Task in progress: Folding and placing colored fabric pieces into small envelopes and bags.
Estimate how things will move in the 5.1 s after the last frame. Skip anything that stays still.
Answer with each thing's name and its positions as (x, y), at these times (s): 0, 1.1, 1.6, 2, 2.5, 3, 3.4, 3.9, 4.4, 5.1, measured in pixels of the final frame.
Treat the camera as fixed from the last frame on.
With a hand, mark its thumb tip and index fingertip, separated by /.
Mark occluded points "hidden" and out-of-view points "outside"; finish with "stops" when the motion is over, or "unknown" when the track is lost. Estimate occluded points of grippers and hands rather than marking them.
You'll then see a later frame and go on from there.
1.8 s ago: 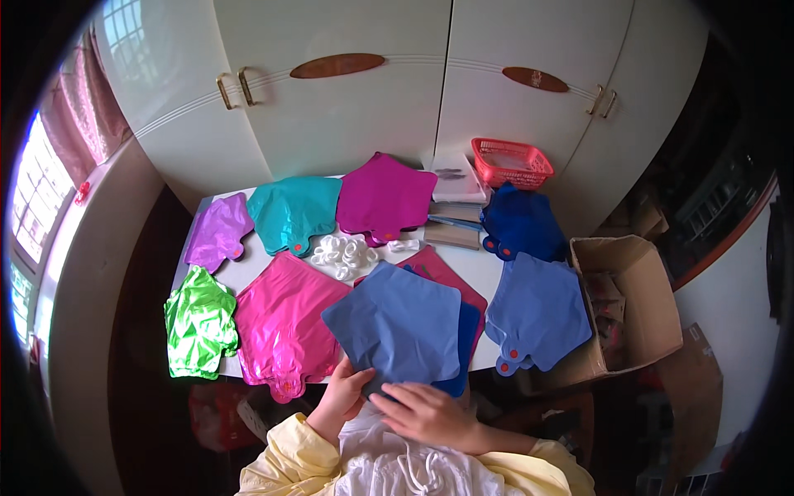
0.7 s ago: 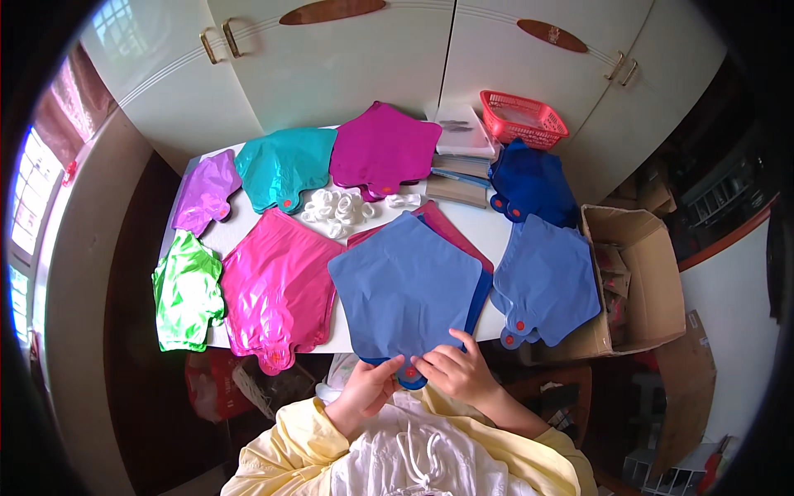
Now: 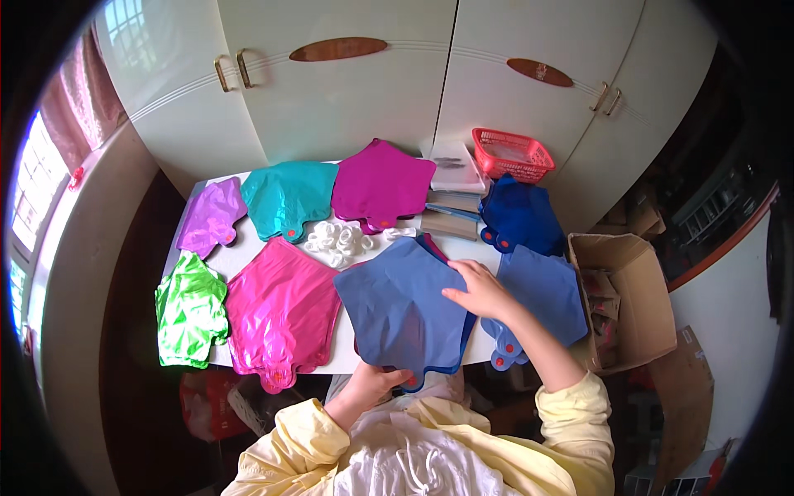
stack of star-shaped foil balloons, blue and pink: (406, 310) (406, 318) (410, 313) (409, 309) (411, 301) (415, 310) (415, 308) (413, 309) (406, 320) (400, 325)
left hand: (410, 372)/(409, 347) (405, 391)/(419, 384) (399, 389)/(411, 379) (386, 383)/(394, 390) (374, 366)/(368, 341) (378, 367)/(385, 370) (400, 391)/(406, 386) (392, 393)/(398, 382) (400, 388)/(428, 384) (413, 376)/(428, 381)
right hand: (445, 292)/(451, 262) (428, 271)/(430, 262) (422, 261)/(433, 237) (415, 394)/(407, 366) (417, 357)/(423, 356) (419, 366)/(425, 366) (404, 367)/(411, 372) (408, 383)/(408, 370) (416, 301)/(422, 281) (422, 278)/(428, 265)

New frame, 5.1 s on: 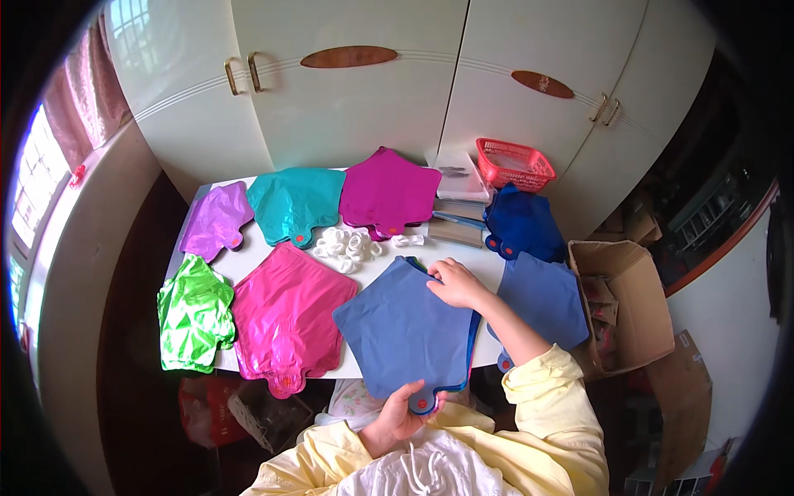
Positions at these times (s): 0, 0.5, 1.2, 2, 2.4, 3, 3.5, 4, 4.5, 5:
right hand: (428, 284)/(434, 271) (399, 263)/(403, 263) (425, 261)/(427, 260) (412, 262)/(421, 262) (412, 263)/(422, 263) (448, 288)/(453, 296) (468, 311)/(462, 305) (405, 258)/(408, 257) (413, 278)/(404, 272) (399, 294)/(384, 286)

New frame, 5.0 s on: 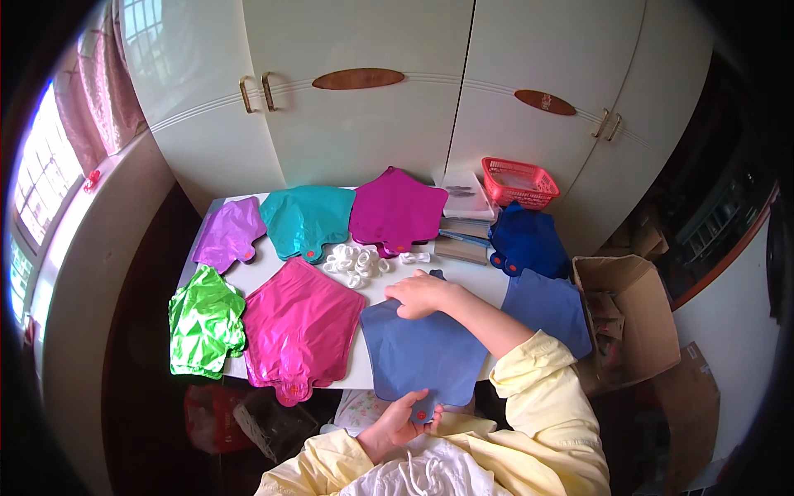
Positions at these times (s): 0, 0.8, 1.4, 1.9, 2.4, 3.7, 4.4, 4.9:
left hand: (424, 390)/(434, 399) (423, 390)/(433, 399) (425, 391)/(436, 399) (426, 388)/(435, 396) (426, 389)/(435, 396) (383, 339)/(369, 345) (421, 345)/(417, 340) (401, 344)/(408, 327)
right hand: (405, 309)/(390, 301) (385, 303)/(387, 300) (412, 279)/(425, 280) (424, 282)/(426, 275) (409, 346)/(410, 324) (407, 338)/(400, 312) (421, 322)/(426, 311) (429, 316)/(432, 313)

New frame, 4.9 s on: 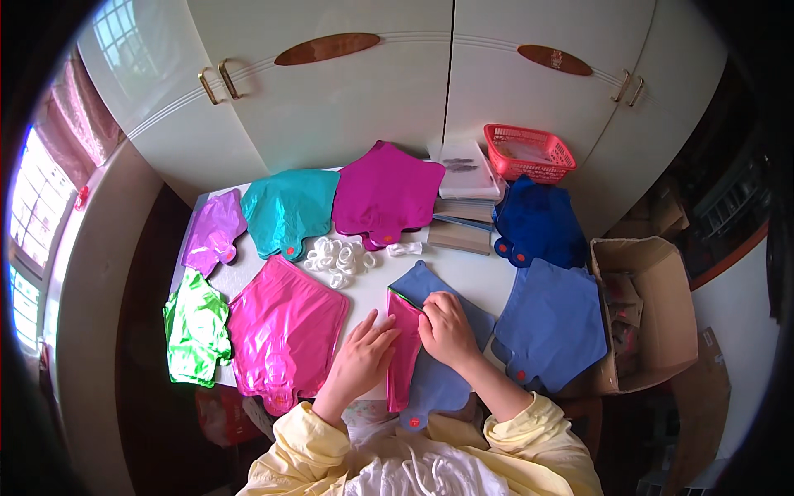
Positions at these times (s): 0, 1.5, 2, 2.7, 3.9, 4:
right hand: (422, 316)/(426, 312) (428, 314)/(436, 306) (416, 353)/(423, 324) (414, 347)/(419, 315) unknown

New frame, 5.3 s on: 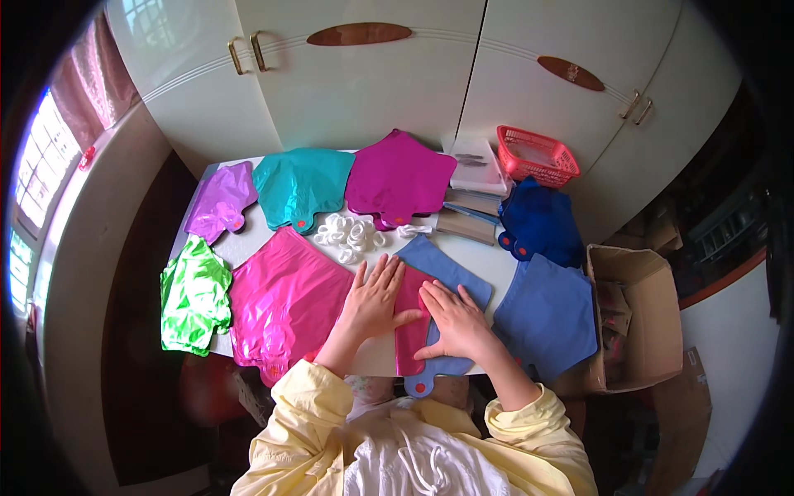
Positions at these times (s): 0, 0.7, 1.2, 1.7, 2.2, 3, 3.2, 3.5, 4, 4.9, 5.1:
stack of star-shaped foil balloons, blue and pink: (433, 312) (435, 317) (432, 316) (429, 316) (418, 310) stops
left hand: (420, 319)/(400, 263) (425, 338)/(428, 285) (427, 338)/(430, 290) unknown
right hand: (417, 355)/(426, 288) (448, 279)/(465, 267) (457, 286)/(474, 271) (455, 325)/(473, 312) (430, 343)/(433, 313) (426, 346)/(427, 321) (425, 348)/(427, 323) (425, 348)/(426, 324) (426, 349)/(426, 325) (428, 354)/(425, 327) (429, 355)/(426, 328)

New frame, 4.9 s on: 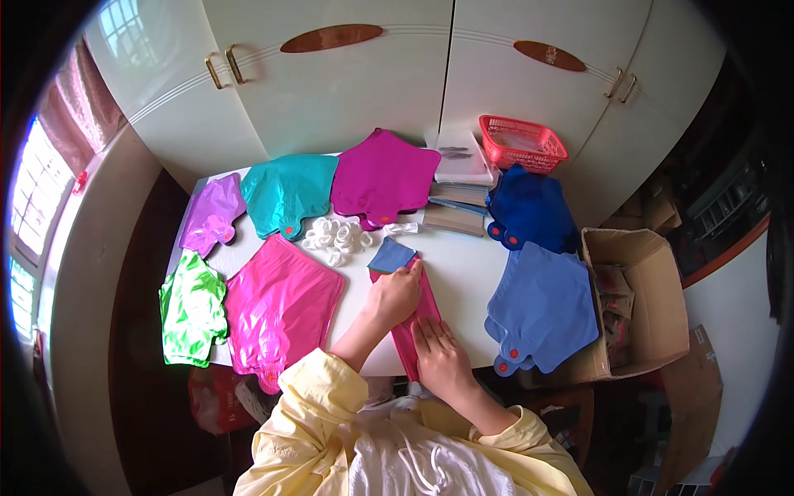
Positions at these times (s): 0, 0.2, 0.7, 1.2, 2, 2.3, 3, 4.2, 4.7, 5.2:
left hand: (415, 286)/(415, 262) (410, 280)/(411, 257) (396, 288)/(384, 285) (386, 277)/(385, 269) (407, 287)/(413, 260) (409, 281)/(410, 253) (414, 282)/(415, 252) (412, 281)/(415, 251) (416, 287)/(414, 251) (408, 290)/(401, 259)
right hand: (424, 351)/(418, 324) (425, 352)/(419, 325) (424, 350)/(419, 325) (424, 350)/(419, 326) (424, 354)/(419, 326) (426, 356)/(419, 328) (435, 278)/(443, 275) (444, 342)/(466, 310) (446, 363)/(435, 327) (430, 346)/(422, 333)

